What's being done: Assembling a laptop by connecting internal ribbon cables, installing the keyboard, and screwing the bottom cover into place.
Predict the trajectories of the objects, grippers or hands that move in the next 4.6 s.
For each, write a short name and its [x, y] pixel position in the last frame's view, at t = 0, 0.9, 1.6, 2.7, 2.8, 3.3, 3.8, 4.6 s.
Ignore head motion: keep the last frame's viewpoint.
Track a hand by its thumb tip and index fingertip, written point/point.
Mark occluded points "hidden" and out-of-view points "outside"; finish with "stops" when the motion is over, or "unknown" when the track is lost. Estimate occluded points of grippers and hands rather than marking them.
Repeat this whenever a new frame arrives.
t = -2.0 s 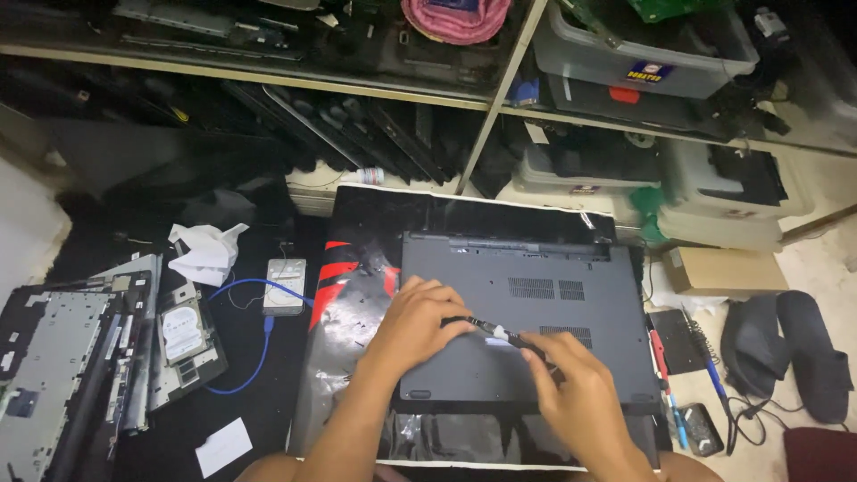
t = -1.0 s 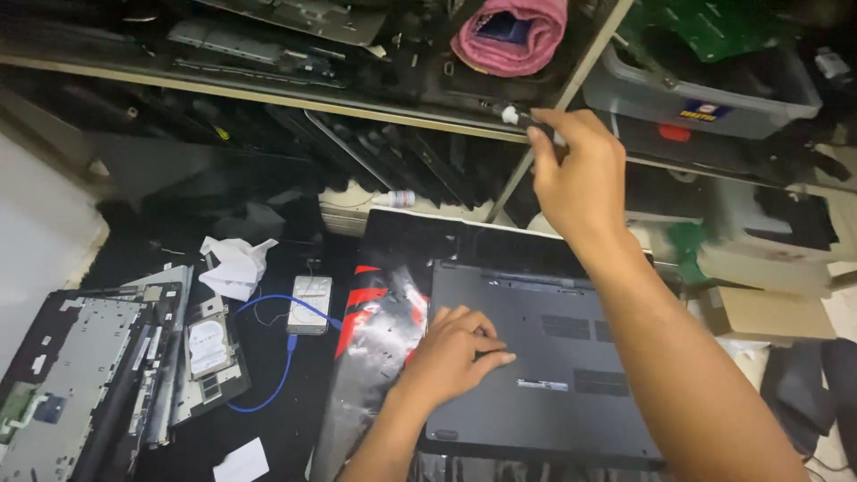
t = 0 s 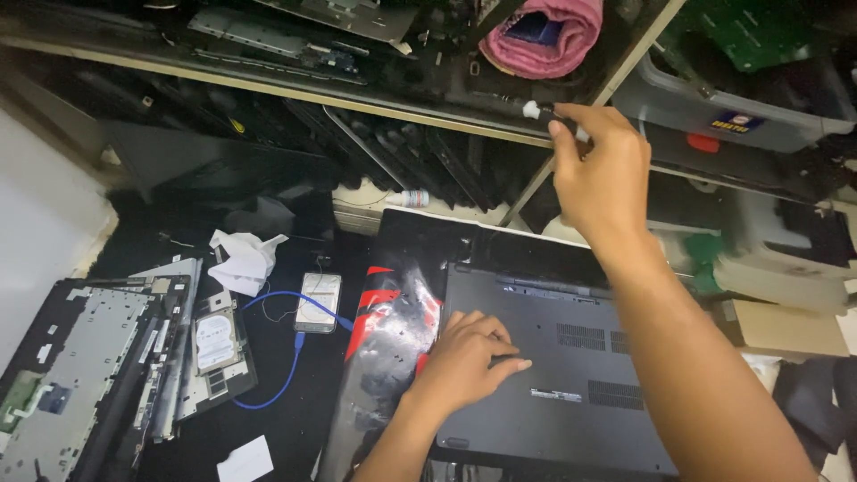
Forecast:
black and white precision screwdriver: [549, 114] [571, 374] [630, 409] [591, 398] [587, 399] [585, 404] [558, 377] [462, 359]
left hand: [523, 364]/[517, 361] [498, 325]/[511, 329] [511, 350]/[507, 346] [519, 375]/[512, 372] [517, 377]/[511, 371] [515, 380]/[511, 377] [502, 388]/[490, 378] [414, 394]/[440, 366]
right hand: [560, 135]/[559, 112] [582, 399]/[578, 376] [640, 436]/[638, 412] [613, 427]/[611, 405] [610, 427]/[607, 405] [608, 431]/[604, 411] [583, 396]/[564, 379] [499, 358]/[467, 350]

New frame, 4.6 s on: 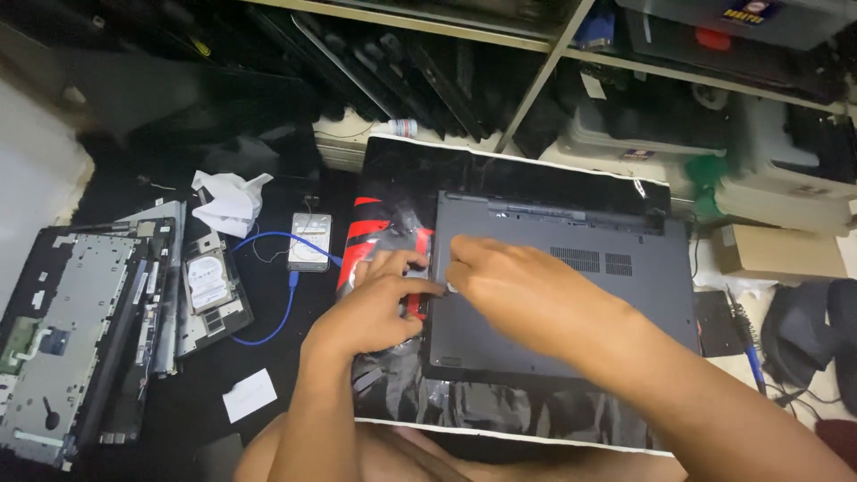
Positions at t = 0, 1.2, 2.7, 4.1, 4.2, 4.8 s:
black and white precision screwdriver: [455, 285] hidden hidden [645, 321] [684, 344] [657, 383]
left hand: [409, 326]/[435, 298] [440, 289]/[441, 273] [434, 285]/[445, 259] [509, 291]/[509, 285] [514, 290]/[512, 284] [516, 278]/[513, 272]
right hand: [494, 283]/[461, 276] [458, 275]/[463, 266] [458, 292]/[457, 281] [676, 344]/[660, 326] [714, 367]/[700, 348] [674, 408]/[671, 394]

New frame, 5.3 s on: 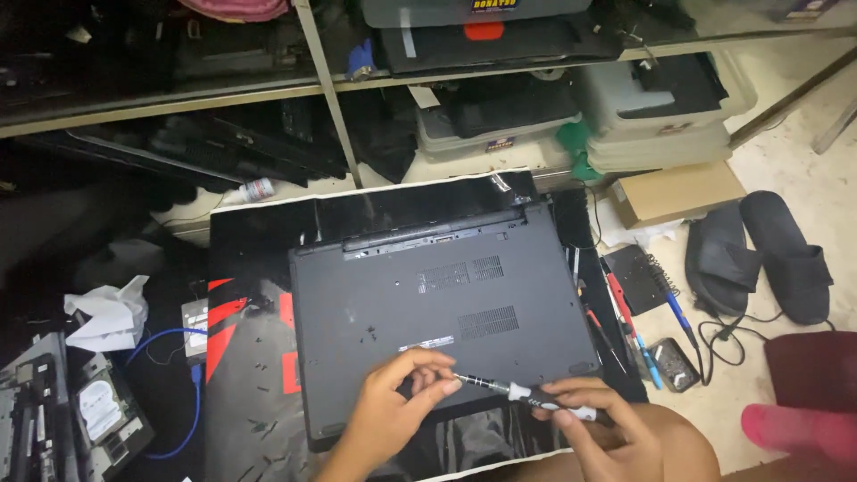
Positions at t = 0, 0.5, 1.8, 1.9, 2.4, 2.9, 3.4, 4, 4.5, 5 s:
black and white precision screwdriver: [538, 398] [538, 401] [598, 188] [592, 173] [594, 170] [595, 165] [551, 174] [533, 222] [687, 308] [677, 359]
left hand: [452, 390]/[452, 369] [455, 391]/[453, 375] [469, 375]/[453, 348] [468, 375]/[452, 347] [461, 378]/[444, 350] [454, 386]/[435, 358] [475, 364]/[458, 338] [479, 373]/[470, 341] [471, 371]/[458, 343] [479, 385]/[479, 369]
right hand: [560, 421]/[563, 409] [564, 419]/[566, 408] [602, 193]/[632, 136] [596, 179]/[626, 118] [595, 176]/[616, 118] [599, 175]/[622, 116] [565, 183]/[587, 122] [549, 228]/[580, 168] [705, 320]/[758, 270] [688, 373]/[733, 328]

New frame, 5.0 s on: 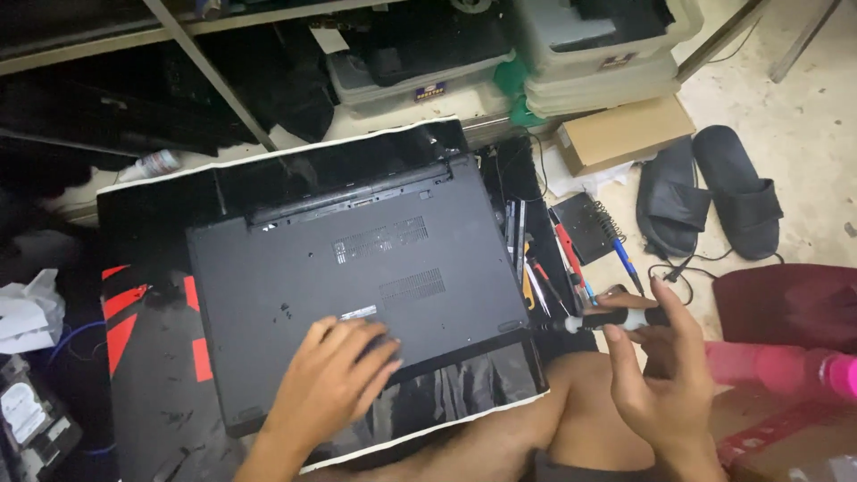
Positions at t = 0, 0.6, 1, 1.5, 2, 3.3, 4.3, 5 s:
black and white precision screwdriver: [600, 320] [573, 320] [562, 325] [583, 309] [591, 311] [584, 299] [578, 307] [571, 305]
left hand: [394, 363]/[394, 346] [395, 383]/[398, 362] [400, 382]/[400, 364] [420, 418]/[398, 361] [404, 418]/[398, 367] [275, 324]/[275, 308] [259, 309]/[264, 300] [240, 286]/[243, 281]
right hand: [612, 334]/[656, 283] [579, 339]/[607, 282] [564, 335]/[592, 320] [588, 309]/[602, 286] [608, 300]/[626, 305] [609, 310]/[605, 311] [593, 312]/[601, 319] [589, 310]/[586, 301]

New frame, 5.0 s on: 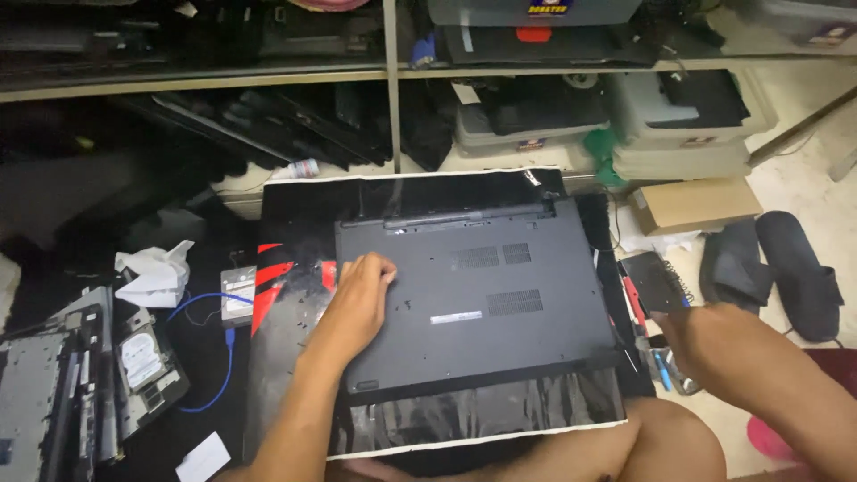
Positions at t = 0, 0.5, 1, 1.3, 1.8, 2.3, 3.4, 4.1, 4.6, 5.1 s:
black and white precision screwdriver: [660, 341] [651, 338] [652, 338] [614, 351] [563, 399] [456, 391] [332, 394] hidden hidden hidden
left hand: [388, 279]/[390, 276] [393, 276]/[395, 268] [439, 318]/[425, 316] [504, 379]/[484, 374] [503, 390]/[488, 390] [433, 390]/[418, 387] [363, 417]/[355, 392] [359, 406]/[350, 383] stops
right hand: [679, 346]/[675, 340] [660, 331]/[670, 338] [655, 339]/[667, 334] [635, 371]/[620, 353] [588, 420]/[572, 399] [486, 423]/[454, 395] [359, 400]/[359, 398] [362, 387]/[361, 371] [357, 389]/[354, 374] [359, 390]/[356, 383]

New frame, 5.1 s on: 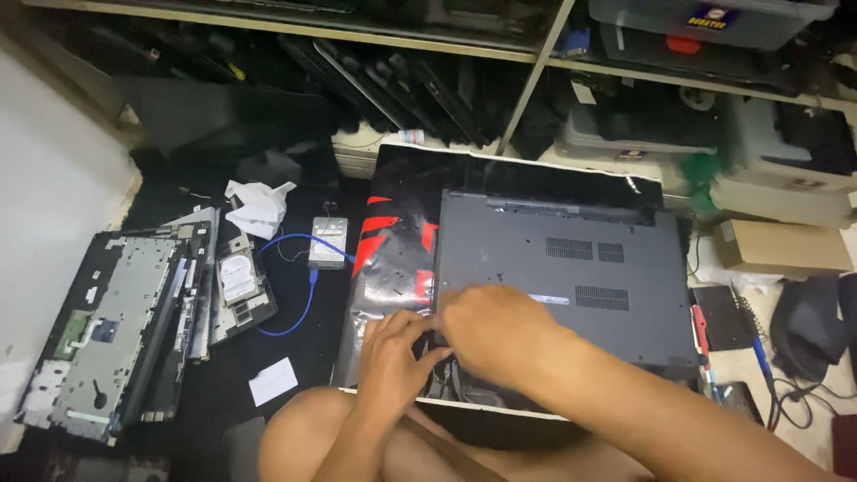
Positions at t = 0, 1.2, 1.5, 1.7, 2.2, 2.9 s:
right hand: [464, 334]/[459, 328] [461, 340]/[457, 327] [466, 340]/[458, 316] [464, 339]/[441, 319] [466, 343]/[454, 339] [459, 337]/[451, 325]

